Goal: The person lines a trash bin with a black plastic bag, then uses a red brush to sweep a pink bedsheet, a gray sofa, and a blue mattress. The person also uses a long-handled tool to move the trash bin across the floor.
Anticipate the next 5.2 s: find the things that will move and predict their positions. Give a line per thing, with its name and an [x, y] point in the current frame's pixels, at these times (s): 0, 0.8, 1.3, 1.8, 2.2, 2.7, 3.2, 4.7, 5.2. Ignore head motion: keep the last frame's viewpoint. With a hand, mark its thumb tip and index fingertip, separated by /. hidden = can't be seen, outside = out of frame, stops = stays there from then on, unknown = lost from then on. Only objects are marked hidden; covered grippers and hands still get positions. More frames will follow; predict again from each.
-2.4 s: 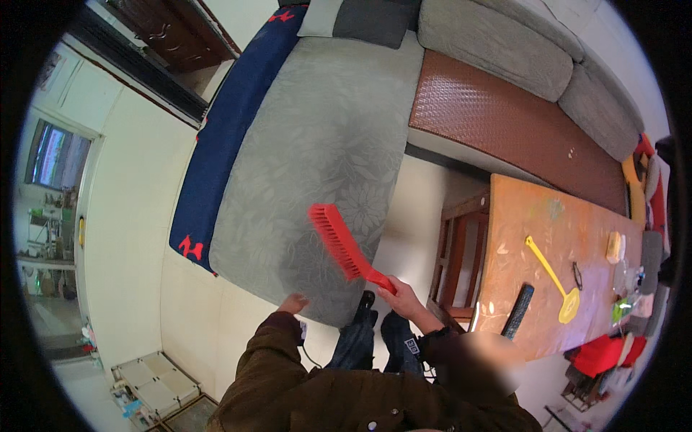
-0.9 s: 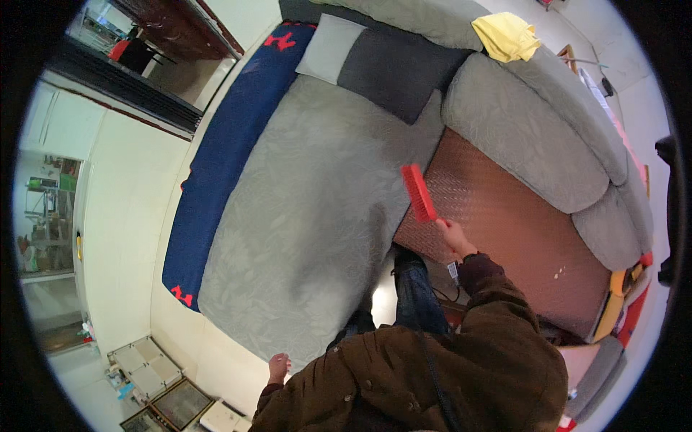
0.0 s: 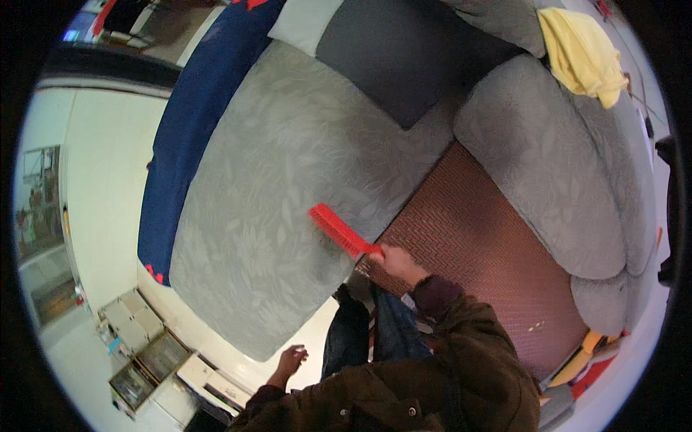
red hand brush: [344, 233] [394, 139] [312, 180] [306, 356] [269, 195] [264, 168] [300, 69] [237, 343] [258, 190]
left hand: [305, 351]/[304, 347] [327, 360]/[328, 359] [334, 365]/[335, 364] [317, 367]/[318, 364] [319, 357]/[324, 354] [334, 345]/[339, 347] [319, 340]/[323, 339] [302, 373]/[306, 370] [302, 375]/[306, 371]
right hand: [378, 259]/[386, 254] [405, 169]/[409, 165] [357, 213]/[359, 208] [319, 352]/[323, 346] [300, 223]/[305, 213] [288, 199]/[292, 190] [308, 90]/[316, 92] [253, 341]/[254, 337] [268, 200]/[277, 200]

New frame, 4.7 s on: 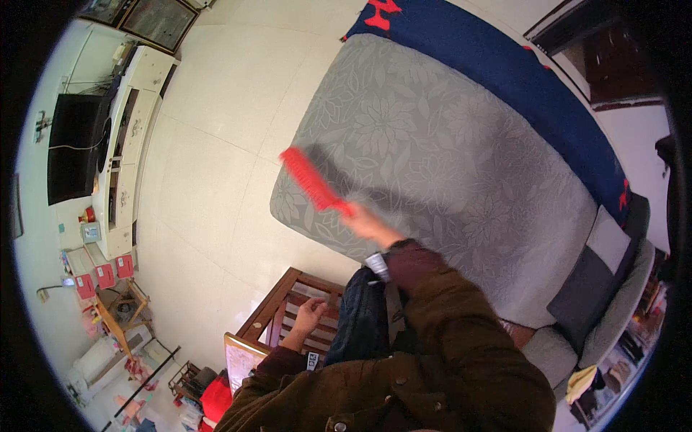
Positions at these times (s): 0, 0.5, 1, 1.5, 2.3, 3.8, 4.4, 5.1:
red hand brush: [313, 184] [526, 213] [348, 177] [411, 103] [483, 125] [285, 24] outside hidden
left hand: [326, 304]/[325, 301] [331, 310]/[327, 304] [254, 258]/[256, 252] [215, 243]/[218, 241] [233, 203]/[236, 201] [250, 18]/[255, 25] outside outside
right hand: [344, 221]/[345, 216] [519, 225]/[518, 231] [326, 220]/[332, 218] [391, 136]/[395, 142] [463, 134]/[460, 142] [281, 42]/[289, 51] outside unknown

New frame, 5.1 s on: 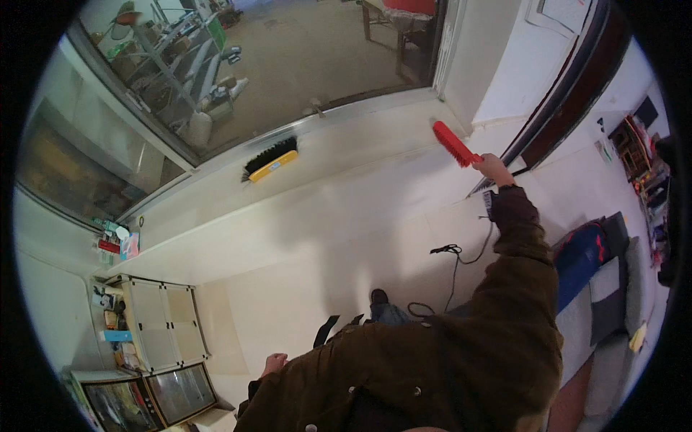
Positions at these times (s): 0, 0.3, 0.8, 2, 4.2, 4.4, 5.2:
red hand brush: [455, 146] [497, 164] [398, 133] [166, 246] [183, 331] [227, 296] [308, 380]
left hand: [285, 354]/[286, 353] [289, 318]/[290, 319] [292, 348]/[293, 350] [236, 412]/[237, 411] [313, 382]/[320, 384] [343, 371]/[351, 371] [425, 322]/[430, 319]
right hand: [475, 164]/[480, 165] [528, 179]/[530, 173] [417, 156]/[423, 153] [189, 244]/[178, 234] [186, 282]/[188, 292] [225, 286]/[222, 282] [286, 357]/[280, 353]

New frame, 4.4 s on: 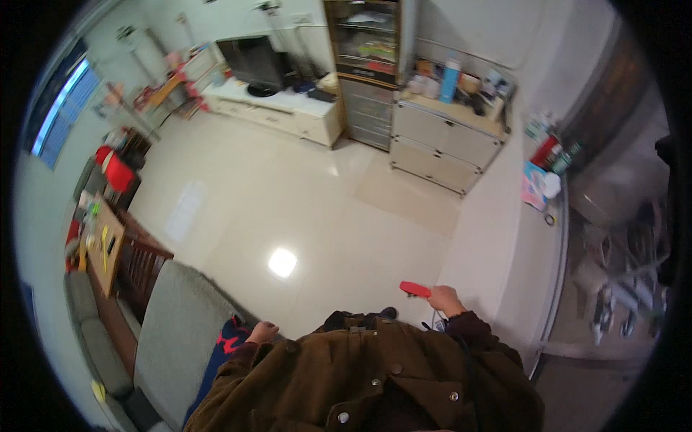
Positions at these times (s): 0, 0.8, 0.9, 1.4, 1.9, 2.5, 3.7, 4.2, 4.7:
red hand brush: [416, 289] [288, 306] [287, 310] [274, 313] [258, 351] outside outside outside outside
left hand: [278, 328]/[275, 328] [269, 391]/[268, 393] [277, 401]/[277, 404] [297, 388]/[301, 391] [337, 419]/[343, 416] outside unknown
right hand: [426, 297]/[433, 293] [318, 314]/[327, 307] [313, 311]/[322, 302] [299, 303]/[306, 295] [273, 330]/[277, 320] [271, 427]/[265, 422] outside outside outside

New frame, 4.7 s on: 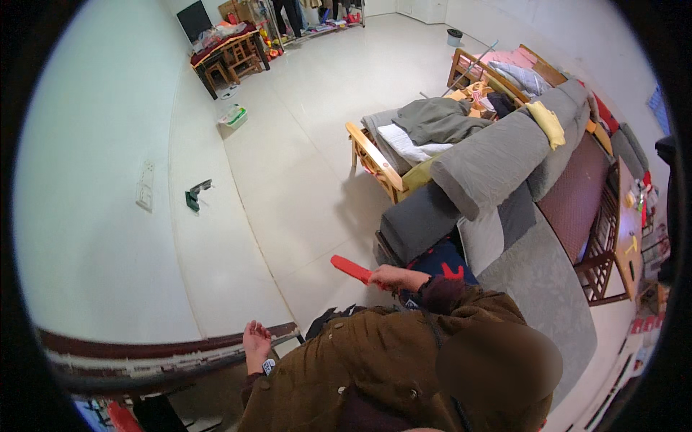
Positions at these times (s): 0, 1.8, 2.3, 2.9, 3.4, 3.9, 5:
red hand brush: [354, 270] [481, 111] [481, 111] [481, 111] [481, 111] [481, 111] hidden
left hand: [248, 323]/[253, 322] [247, 115]/[247, 116] [313, 67]/[312, 69] [315, 59]/[313, 60] [379, 24]/[378, 26] [389, 26]/[386, 26] [422, 25]/[420, 26]
right hand: [369, 280]/[374, 284] [378, 96]/[380, 103] [379, 93]/[379, 99] [415, 67]/[415, 70] [434, 46]/[433, 49] [482, 54]/[484, 61] [467, 52]/[466, 53]

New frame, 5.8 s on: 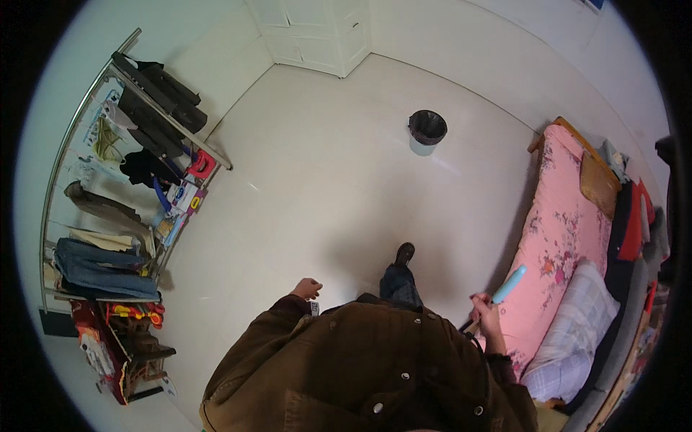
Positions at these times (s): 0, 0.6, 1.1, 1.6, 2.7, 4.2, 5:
long-handled floor squeegee: [476, 320] [492, 163] [484, 145] [484, 144] [492, 156] [568, 135] [554, 130]
left hand: [320, 283]/[317, 286] [368, 166]/[370, 170] [338, 180]/[331, 179] [351, 144]/[348, 148] [400, 110]/[397, 115] [483, 67]/[480, 68] [503, 65]/[499, 67]
right hand: [475, 298]/[473, 299] [493, 167]/[493, 162] [489, 144]/[491, 140] [491, 133]/[494, 132] [506, 151]/[505, 152] [571, 122]/[571, 122] [554, 114]/[556, 121]

